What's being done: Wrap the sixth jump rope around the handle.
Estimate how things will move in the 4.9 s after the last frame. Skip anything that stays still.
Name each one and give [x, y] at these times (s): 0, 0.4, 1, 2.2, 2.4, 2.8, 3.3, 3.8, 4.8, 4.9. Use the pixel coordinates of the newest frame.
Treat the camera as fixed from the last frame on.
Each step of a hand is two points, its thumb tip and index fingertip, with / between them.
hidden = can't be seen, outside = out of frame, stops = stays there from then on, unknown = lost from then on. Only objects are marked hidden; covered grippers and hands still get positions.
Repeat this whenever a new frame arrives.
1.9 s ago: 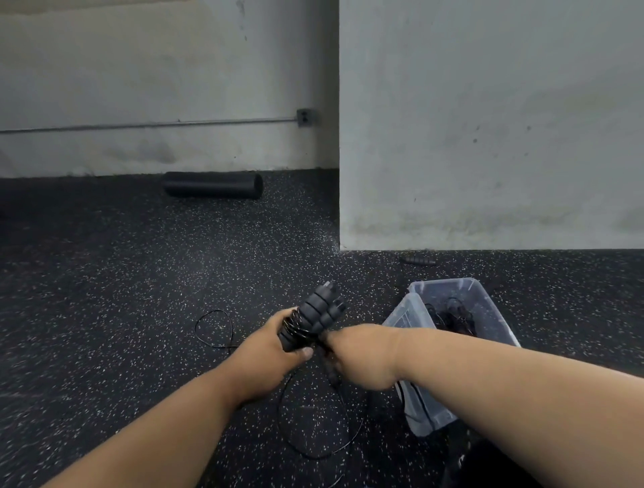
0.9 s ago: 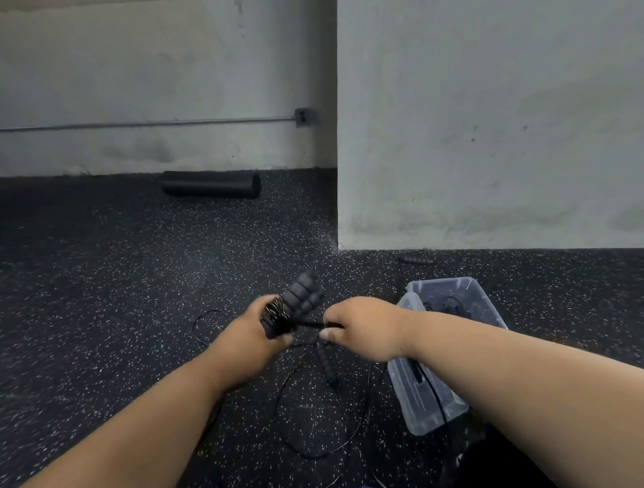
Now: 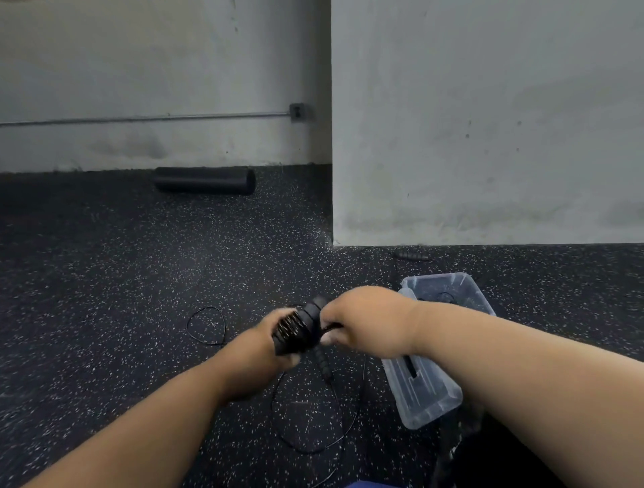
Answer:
black jump rope with foam handles: [299, 328] [329, 349] [293, 294] [286, 307] [285, 304] [282, 298] [272, 295] [274, 290] [265, 286] [265, 287]
left hand: [302, 359]/[304, 310] [316, 389]/[339, 360] [300, 309]/[319, 317] [323, 318]/[275, 294] [313, 321]/[258, 282] [312, 314]/[276, 285] [306, 300]/[273, 292] [304, 285]/[276, 282] [286, 282]/[266, 276] [288, 286]/[271, 280]
right hand: [324, 337]/[340, 338] [329, 310]/[345, 320] [320, 305]/[313, 322] [320, 328]/[328, 331] [318, 329]/[328, 331] [318, 317]/[321, 315] [309, 313]/[316, 319] [314, 292]/[313, 267] [309, 305]/[301, 291] [308, 306]/[304, 294]

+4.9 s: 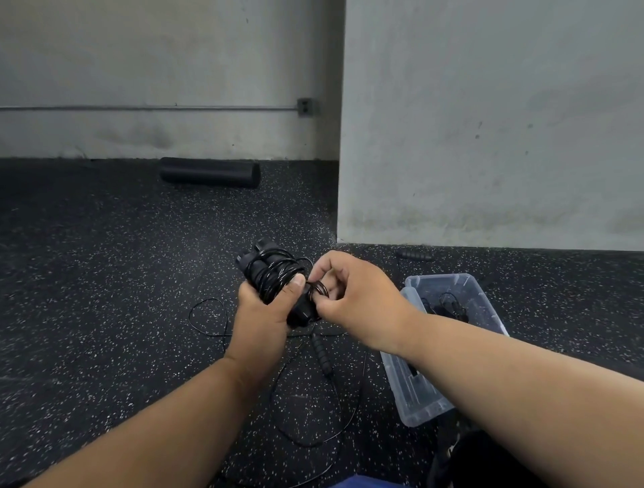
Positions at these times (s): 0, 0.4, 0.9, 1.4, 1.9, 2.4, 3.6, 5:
black jump rope with foam handles: [276, 279] [287, 279] [281, 278] [288, 283] [281, 284] [286, 282] [305, 284] [307, 291]
left hand: [298, 278]/[281, 272] [305, 279]/[290, 270] [302, 282]/[289, 274] [311, 294]/[295, 272] [307, 297]/[285, 275] [320, 312]/[290, 270] [319, 329]/[336, 322] [325, 344]/[317, 324]
right hand: [318, 299]/[315, 287] [315, 300]/[324, 299] [309, 302]/[318, 305] [319, 292]/[333, 300] [308, 317]/[323, 326] [321, 284]/[317, 291] [326, 305]/[336, 313] [312, 297]/[334, 299]

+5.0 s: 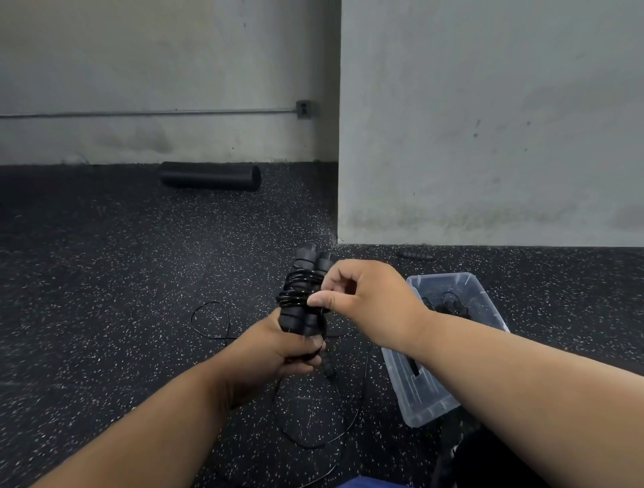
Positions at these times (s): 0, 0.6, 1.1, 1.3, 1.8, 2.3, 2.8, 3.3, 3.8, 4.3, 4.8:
black jump rope with foam handles: [304, 292] [300, 287] [297, 288] [298, 288] [301, 292] [293, 287] [301, 284] [290, 276] [283, 273] [294, 286] [298, 285]
left hand: [323, 345]/[315, 325] [319, 314]/[304, 284] [309, 303]/[306, 292] [310, 301]/[306, 289] [314, 315]/[305, 290] [306, 301]/[296, 285] [308, 302]/[310, 286] [296, 295]/[304, 276] [288, 298]/[299, 267] [294, 279]/[299, 278] [301, 283]/[302, 277]
right hand: [309, 298]/[331, 299] [314, 293]/[329, 297] [312, 288]/[320, 294] [316, 294]/[317, 297] [316, 312]/[324, 309] [321, 311]/[320, 311] [312, 297]/[316, 307] [336, 277]/[330, 285] [328, 274]/[325, 287] [303, 340]/[311, 339] [318, 286]/[328, 306]

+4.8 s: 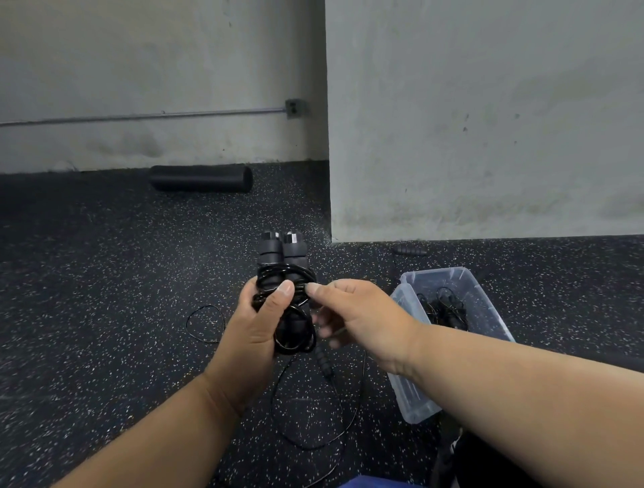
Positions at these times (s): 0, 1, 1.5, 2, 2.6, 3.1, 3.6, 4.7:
black jump rope with foam handles: [286, 288] [304, 313] [275, 306] [288, 311] [284, 301] [280, 295] [273, 292] [262, 288]
left hand: [289, 286]/[291, 279] [311, 318]/[307, 302] [272, 292]/[282, 297] [291, 296]/[290, 301] [284, 282]/[292, 297] [276, 279]/[283, 290] [268, 278]/[274, 289] [251, 274]/[271, 282]
right hand: [306, 288]/[317, 308] [360, 238]/[363, 238] [370, 238]/[377, 253] [308, 284]/[319, 306] [301, 314]/[305, 321] [292, 305]/[305, 301] [283, 341]/[291, 313] [288, 319]/[283, 319]

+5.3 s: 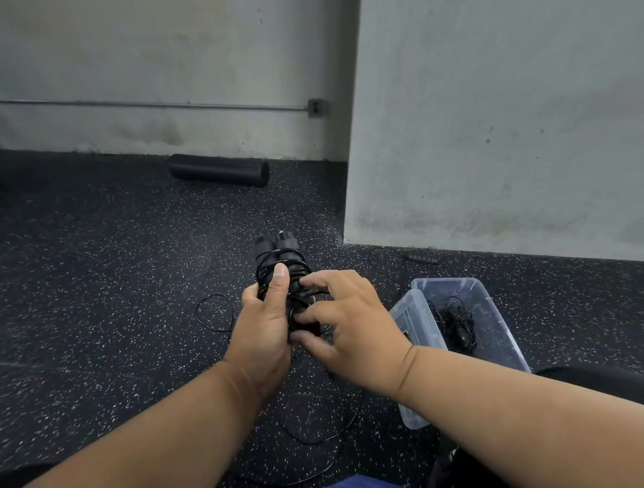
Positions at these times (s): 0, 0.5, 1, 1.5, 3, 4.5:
black jump rope with foam handles: [287, 279] [291, 287] [326, 306] [314, 305] [314, 316] [318, 316]
left hand: [278, 266]/[284, 277] [292, 273]/[290, 279] [348, 316]/[324, 298] [329, 301]/[316, 293] [329, 329]/[314, 302] [338, 332]/[319, 305]
right hand: [293, 333]/[297, 324] [311, 286]/[315, 292] [342, 258]/[338, 264] [330, 287]/[328, 281] [342, 266]/[339, 302] [337, 307]/[349, 302]

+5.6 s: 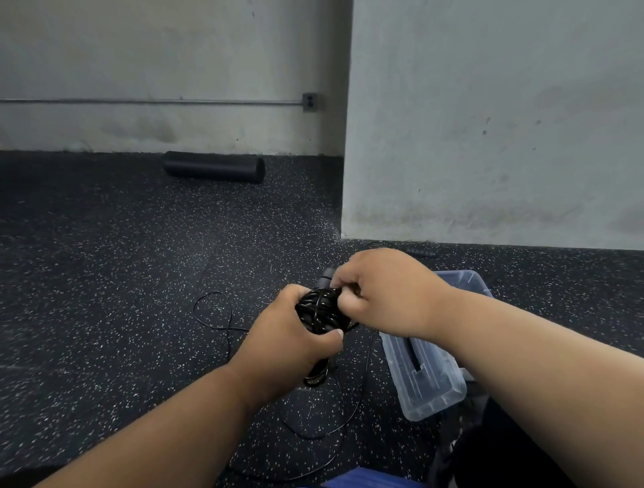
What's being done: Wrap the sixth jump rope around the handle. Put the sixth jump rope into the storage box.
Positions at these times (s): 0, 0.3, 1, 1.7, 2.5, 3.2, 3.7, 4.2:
black jump rope with foam handles: [323, 314] [330, 329] [336, 309] [335, 312] [339, 314] [464, 310] [467, 342] [467, 351]
left hand: [340, 335]/[321, 307] [347, 352]/[328, 320] [356, 322]/[338, 309] [347, 308]/[349, 314] [371, 329]/[324, 285] [348, 321]/[339, 307] [353, 318]/[346, 305] [361, 327]/[353, 304]
right hand: [345, 291]/[338, 301] [356, 306]/[350, 314] [363, 259]/[360, 259] [366, 247]/[366, 247] [351, 270]/[351, 296] [474, 299]/[477, 311] [483, 335]/[484, 339] [481, 344]/[480, 349]

